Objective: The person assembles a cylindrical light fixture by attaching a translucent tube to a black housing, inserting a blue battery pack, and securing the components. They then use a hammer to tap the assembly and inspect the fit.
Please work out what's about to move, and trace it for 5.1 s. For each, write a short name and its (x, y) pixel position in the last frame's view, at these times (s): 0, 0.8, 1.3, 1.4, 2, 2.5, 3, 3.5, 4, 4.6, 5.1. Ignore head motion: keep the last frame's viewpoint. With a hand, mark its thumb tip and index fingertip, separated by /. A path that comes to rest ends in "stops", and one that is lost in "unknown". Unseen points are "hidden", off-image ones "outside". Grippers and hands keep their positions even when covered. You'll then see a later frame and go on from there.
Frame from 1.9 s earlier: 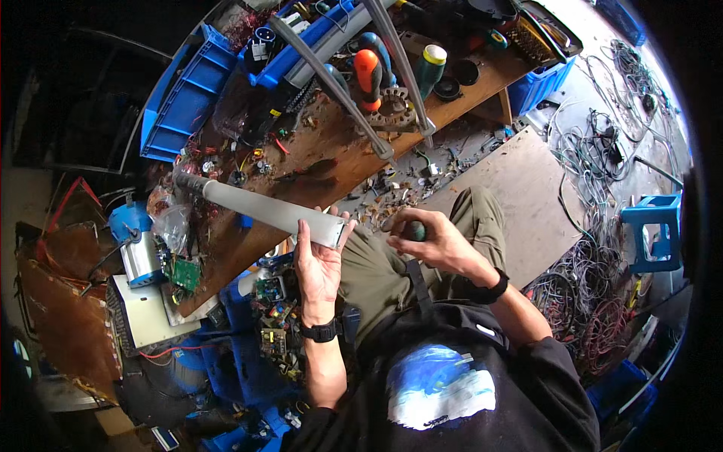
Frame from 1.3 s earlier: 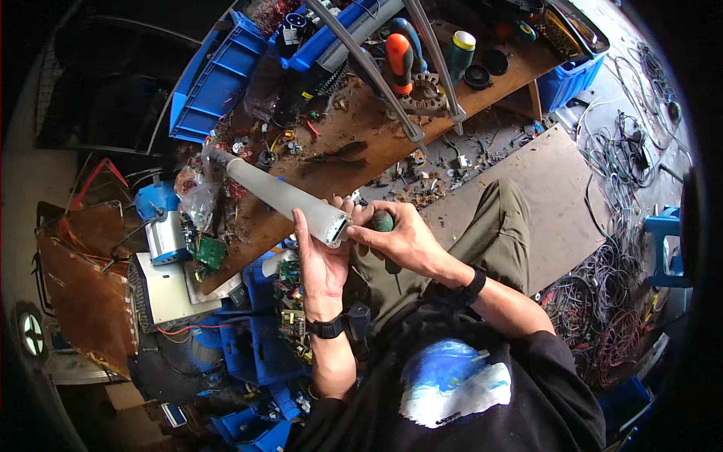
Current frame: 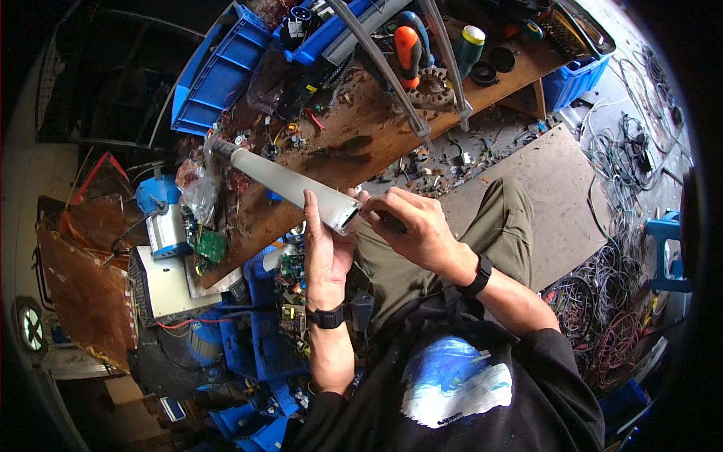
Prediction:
translucent light tube with black handle: (281, 183) (259, 182) (248, 172) (248, 168) (252, 164) (253, 163) (244, 170) (246, 169) (264, 172) (280, 181) (284, 182)
green-handled screwdriver: (391, 221) (380, 222) (354, 191) (356, 185) (356, 183) (357, 186) (346, 192) (345, 189) (364, 197) (381, 217) (391, 227)
left hand: (302, 194)/(335, 187) (244, 195)/(294, 185) (229, 177)/(284, 156) (231, 182)/(280, 153) (237, 171)/(293, 150) (239, 176)/(295, 154) (226, 189)/(273, 163) (227, 182)/(277, 160) (256, 186)/(305, 166) (296, 205)/(327, 188) (302, 207)/(328, 189)
right hand: (371, 223)/(364, 199) (342, 226)/(345, 205) (309, 188)/(312, 188) (311, 183)/(312, 183) (314, 183)/(317, 181) (315, 185)/(317, 182) (304, 197)/(306, 195) (303, 189)/(305, 189) (329, 193)/(335, 194) (357, 218)/(370, 210) (366, 222)/(374, 210)

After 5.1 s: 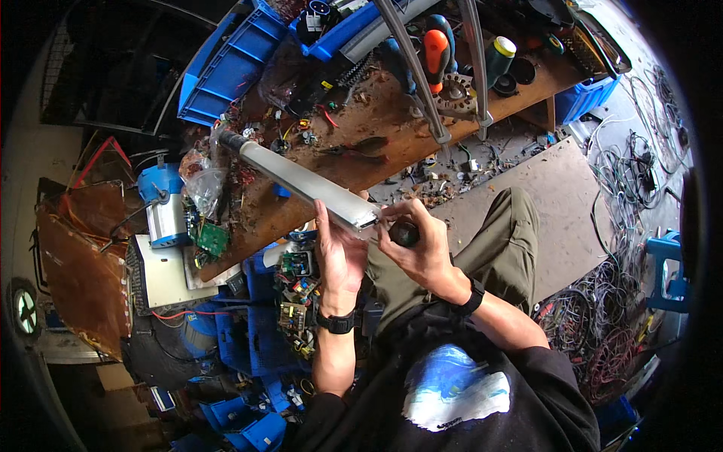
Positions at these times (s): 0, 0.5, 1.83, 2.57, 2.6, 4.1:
green-handled screwdriver: (403, 233) (406, 231) (405, 237) (429, 228) (428, 228) (408, 251)
left hand: (312, 207)/(340, 189) (318, 203)/(347, 187) (324, 205)/(351, 190) (347, 202)/(367, 187) (348, 203)/(367, 187) (311, 210)/(346, 197)
right hand: (378, 226)/(387, 214) (389, 230)/(389, 213) (383, 232)/(389, 218) (403, 226)/(412, 215) (404, 226)/(412, 215) (381, 252)/(380, 234)

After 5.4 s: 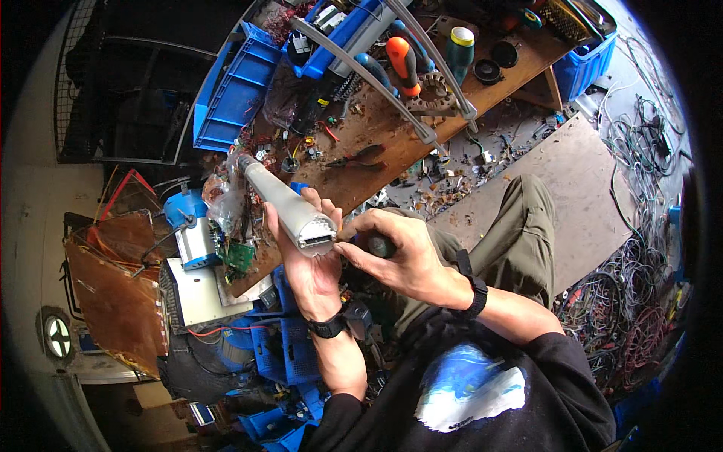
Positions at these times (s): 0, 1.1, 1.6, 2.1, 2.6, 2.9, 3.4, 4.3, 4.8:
translucent light tube with black handle: (282, 201) (272, 197) (268, 195) (273, 199) (280, 191) (290, 190) (313, 196) (329, 197) (329, 197)
green-handled screwdriver: (381, 245) (350, 247) (353, 254) (369, 257) (378, 250) (392, 239) (420, 237) (440, 239) (436, 242)
left hand: (260, 212)/(298, 189) (244, 205)/(285, 174) (239, 203)/(274, 170) (244, 203)/(279, 172) (244, 191)/(280, 162) (261, 191)/(302, 164) (320, 200)/(349, 188) (358, 206)/(382, 194) (358, 206)/(382, 193)
right hand: (343, 250)/(348, 231) (323, 245)/(300, 207) (328, 256)/(302, 218) (344, 260)/(320, 232) (350, 248)/(330, 223) (359, 238)/(349, 212) (388, 241)/(398, 224) (417, 239)/(423, 229) (416, 241)/(422, 232)

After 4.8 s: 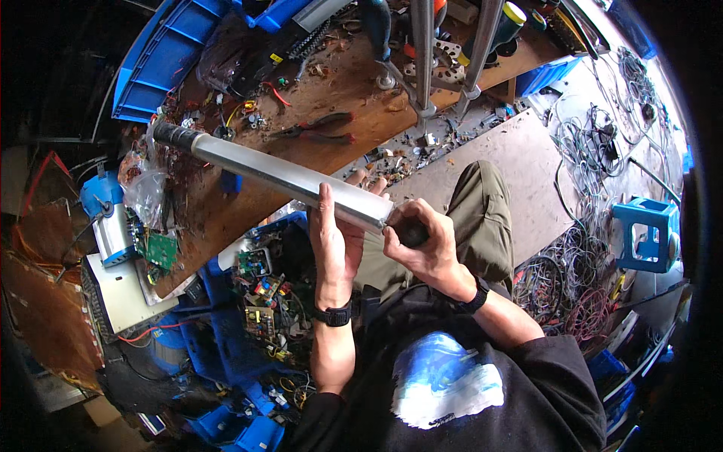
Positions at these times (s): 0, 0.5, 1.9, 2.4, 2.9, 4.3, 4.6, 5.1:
translucent light tube with black handle: (278, 175) (271, 169) (270, 241) (160, 236) (290, 293) (302, 183) (302, 194) (262, 226)
green-handled screwdriver: (411, 232) (410, 217) (481, 208) (488, 207) (498, 239) hidden hidden hidden
left hand: (317, 187)/(340, 172) (337, 190)/(347, 172) (203, 276)/(220, 227) (229, 284)/(203, 249) (317, 308)/(311, 266) (341, 265)/(281, 208) (349, 238)/(346, 196) (344, 250)/(325, 224)
right hand: (387, 231)/(395, 220) (382, 218)/(389, 192) (461, 218)/(457, 172) (454, 221)/(442, 159) (469, 284)/(453, 204) (434, 316)/(420, 272) (437, 314)/(421, 271) (418, 317)/(404, 274)

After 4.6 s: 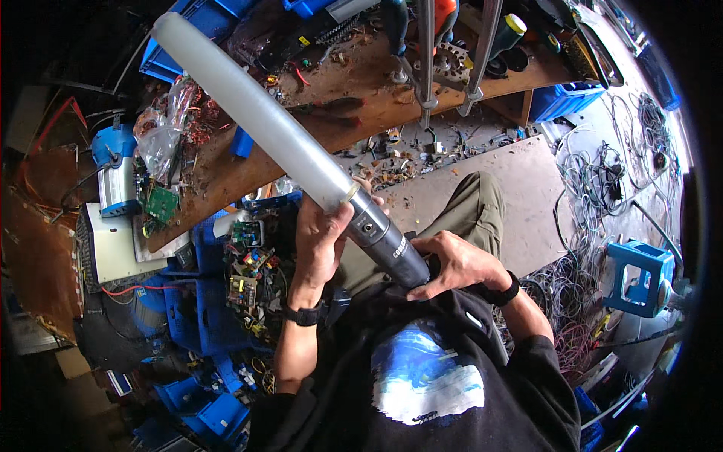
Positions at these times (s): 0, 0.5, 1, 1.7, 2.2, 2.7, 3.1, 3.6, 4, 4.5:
translucent light tube with black handle: (305, 160) (262, 183) (184, 299) (200, 333) (196, 305) (206, 260) (217, 252) (257, 221) (258, 257) (244, 265)
green-handled screwdriver: hidden hidden (408, 178) (356, 84) (340, 81) stops
left hand: (339, 202)/(344, 168) (333, 214)/(320, 190) (236, 281)/(221, 269) (235, 313)/(225, 300) (237, 299)/(224, 282) (245, 267)/(247, 255) (285, 246)/(280, 230) (269, 223)/(270, 208) (231, 246)/(233, 238) (214, 255)/(222, 255)
right hand: (413, 301)/(405, 258) (394, 301)/(389, 258) (409, 150)/(413, 122) (358, 92)/(350, 72) (331, 310)/(311, 272) (363, 310)/(351, 282) (390, 283)/(387, 243) (413, 259)/(386, 269) (410, 253)/(395, 221) (396, 268)/(389, 222)

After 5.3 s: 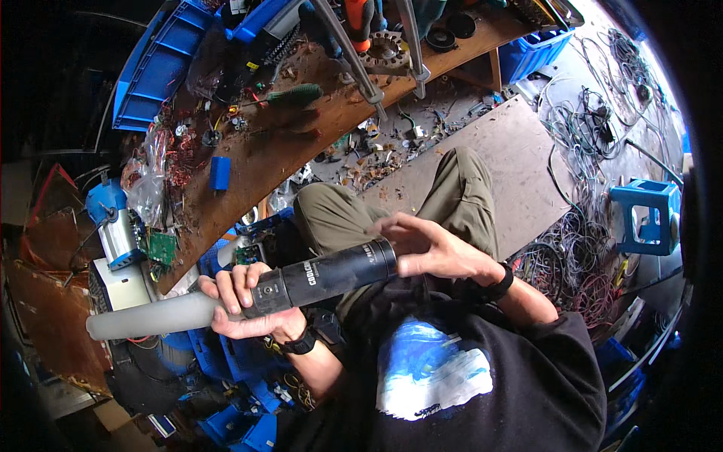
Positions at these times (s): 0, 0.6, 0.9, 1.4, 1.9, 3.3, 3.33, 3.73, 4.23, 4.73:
translucent light tube with black handle: (237, 299) (253, 277) (248, 275) (247, 278) (243, 278) (241, 283) (238, 285) (234, 283) (236, 276) (242, 280)
left hand: (218, 310)/(212, 297) (203, 282)/(223, 260) (206, 276)/(223, 257) (205, 279)/(223, 262) (208, 280)/(226, 262) (215, 286)/(231, 267) (214, 289)/(230, 269) (221, 285)/(236, 265) (226, 280)/(241, 261) (218, 283)/(233, 264)
right hand: (391, 268)/(373, 239) (402, 285)/(388, 232) (398, 280)/(385, 226) (397, 265)/(384, 221) (392, 256)/(382, 223) (393, 262)/(384, 221) (394, 261)/(383, 220) (397, 268)/(383, 219) (401, 243)/(392, 222) (385, 266)/(375, 213)

